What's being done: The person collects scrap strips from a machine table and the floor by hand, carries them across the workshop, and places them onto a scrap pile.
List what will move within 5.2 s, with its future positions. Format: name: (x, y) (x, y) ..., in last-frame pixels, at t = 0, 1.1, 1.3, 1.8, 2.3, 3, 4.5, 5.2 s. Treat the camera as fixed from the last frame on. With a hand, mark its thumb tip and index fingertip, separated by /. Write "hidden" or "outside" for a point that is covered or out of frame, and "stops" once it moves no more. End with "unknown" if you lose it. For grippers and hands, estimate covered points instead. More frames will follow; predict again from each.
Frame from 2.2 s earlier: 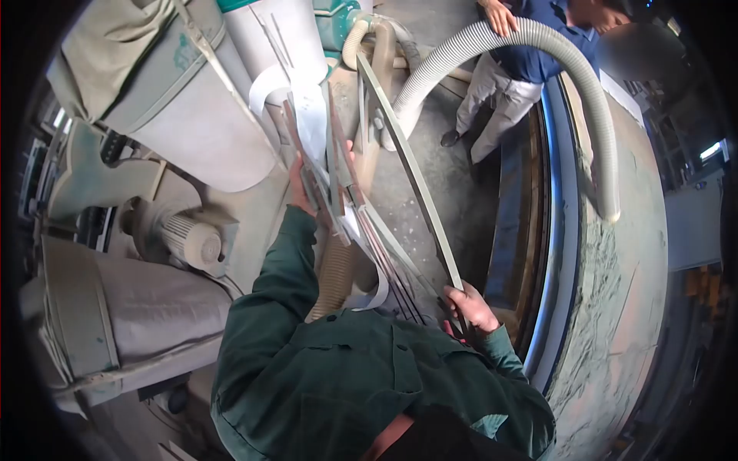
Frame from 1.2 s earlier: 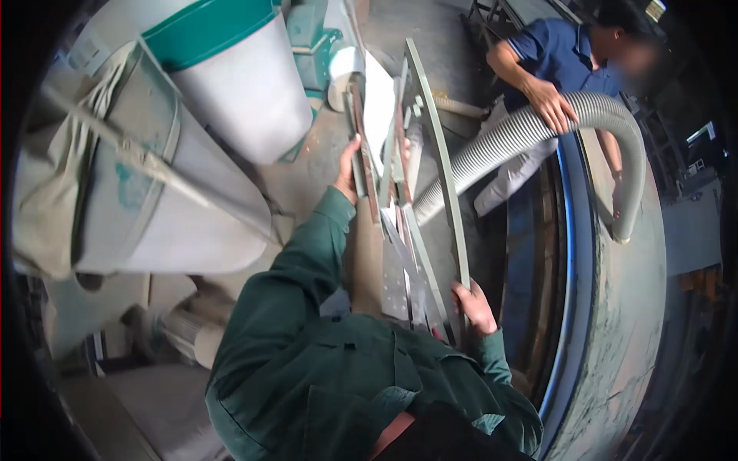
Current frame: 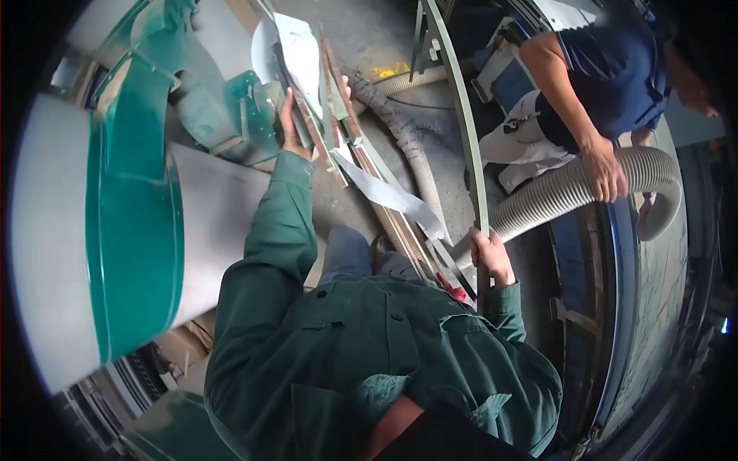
bundle of scrap strips with white band: (325, 127) outside outside outside outside outside outside outside
long brown cut-out board offcut: (473, 156) (438, 1) outside outside outside outside outside outside
left hand: (288, 86)/(336, 77) outside outside outside outside outside outside outside
right hand: (472, 230)/(473, 237) (430, 43)/(431, 51) (427, 23)/(428, 31) outside outside outside outside outside

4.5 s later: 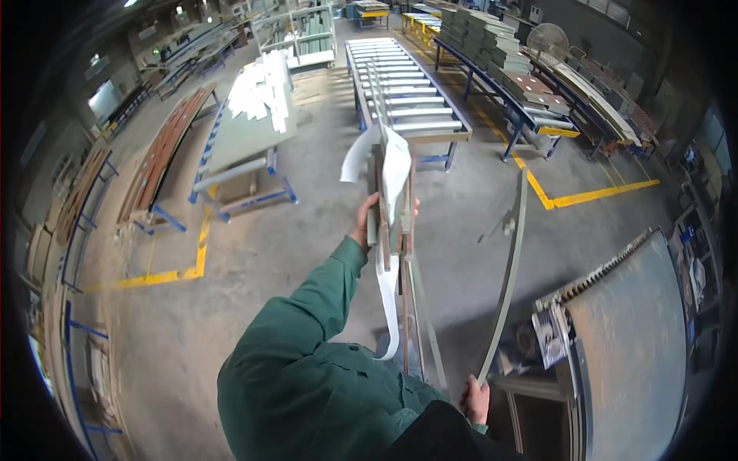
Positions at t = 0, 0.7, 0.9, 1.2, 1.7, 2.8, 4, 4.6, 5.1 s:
bundle of scrap strips with white band: (392, 213) (519, 122) (549, 126) (585, 132) (617, 140) (651, 144) (666, 141) (669, 139) (673, 140)
long brown cut-out board offcut: (507, 288) (567, 206) (581, 203) (603, 205) (632, 190) (663, 177) (674, 162) (679, 159) (681, 160)
left hand: (378, 193)/(410, 195) (517, 106)/(532, 121) (550, 109)/(561, 126) (586, 122)/(593, 136) (617, 132)/(623, 144) (651, 139)/(654, 147) (666, 137)/(667, 142) (669, 136)/(671, 140) (673, 137)/(674, 141)
right hand: (471, 376)/(468, 385) (533, 234)/(528, 240) (547, 220)/(543, 224) (574, 213)/(570, 215) (612, 192)/(609, 194) (653, 176)/(651, 177) (669, 163)/(668, 164) (674, 159)/(674, 160) (677, 158)/(676, 159)

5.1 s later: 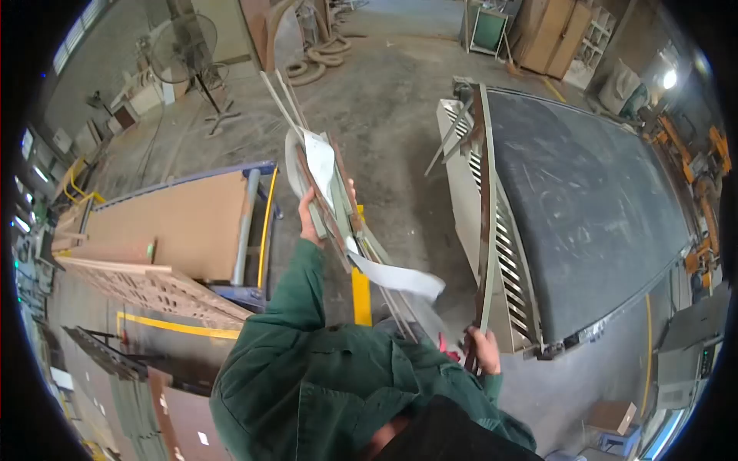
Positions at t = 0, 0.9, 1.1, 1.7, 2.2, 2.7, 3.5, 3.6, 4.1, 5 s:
bundle of scrap strips with white band: (332, 207) (335, 52) (333, 41) (349, 13) (360, 2) outside outside outside outside outside
long brown cut-out board offcut: (487, 236) (427, 60) (425, 42) (417, 21) (417, 9) (419, 4) outside outside outside outside
left hand: (310, 185)/(344, 175) (324, 43)/(336, 45) (324, 34)/(335, 36) (344, 8)/(351, 10) outside/(360, 0) outside outside outside outside outside
right hand: (471, 327)/(468, 332) (414, 89)/(415, 92) (413, 63)/(414, 67) (408, 32)/(409, 35) (412, 16)/(413, 18) (414, 11)/(416, 12) (418, 0)/(419, 1) outside/(420, 1) outside outside

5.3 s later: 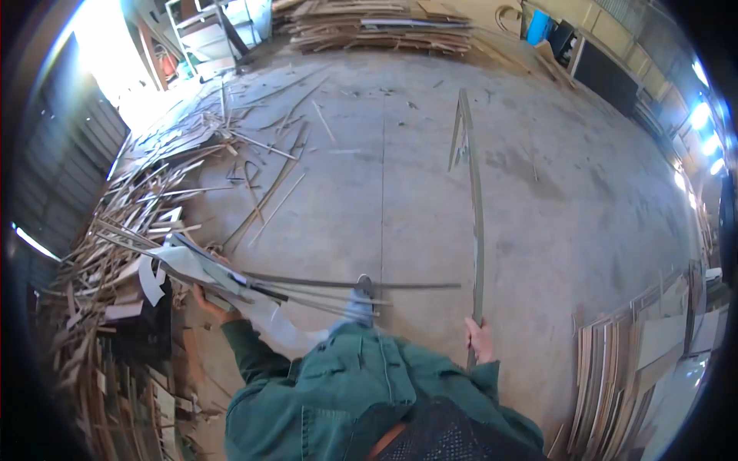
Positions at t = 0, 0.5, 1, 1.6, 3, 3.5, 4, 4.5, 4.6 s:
bundle of scrap strips with white band: (225, 282) (280, 129) (308, 84) (343, 41) (360, 4) outside outside outside outside
long brown cut-out board offcut: (479, 236) (487, 168) (488, 99) (483, 67) (403, 23) (386, 27) (394, 27) (414, 38) (419, 33)
left hand: (195, 286)/(206, 259) (281, 90)/(292, 83) (314, 50)/(316, 50) (356, 13)/(356, 15) outside outside outside outside outside
right hand: (468, 319)/(469, 323) (474, 177)/(476, 180) (468, 84)/(468, 87) (459, 51)/(460, 51) outside outside outside (407, 5)/(406, 5) (405, 12)/(402, 13)

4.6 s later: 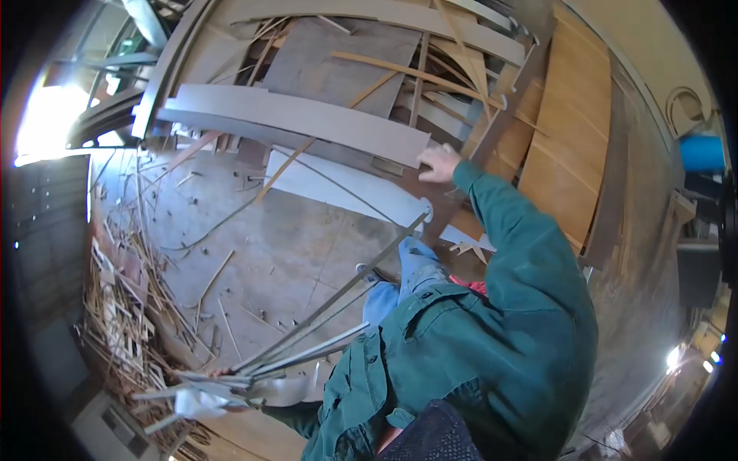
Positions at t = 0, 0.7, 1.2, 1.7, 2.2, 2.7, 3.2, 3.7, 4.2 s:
bundle of scrap strips with white band: (236, 387) (234, 97) (333, 67) (346, 59) stops
long brown cut-out board offcut: (482, 150) (482, 150) (482, 150) (490, 124) (538, 150) (591, 190) (618, 199) (624, 188) (636, 228)
single thin scrap strip: hidden hidden (367, 210) (353, 198) (420, 228) (517, 272) (553, 241) (527, 250) (475, 239)
left hand: (208, 391)/(195, 353) (209, 79)/(249, 49) (310, 146)/(291, 147) (337, 168)/(344, 173) (410, 209)/(415, 210) (505, 260)/(506, 256) (542, 227)/(541, 232) (527, 249)/(518, 258) (419, 319)/(420, 321)
right hand: (426, 177)/(423, 162) (477, 183)/(480, 175) (499, 160)/(501, 166) (495, 132)/(496, 138) (558, 155)/(552, 162) (603, 196)/(595, 201) (615, 204)/(613, 211) (606, 209)/(613, 211) (496, 279)/(499, 262)

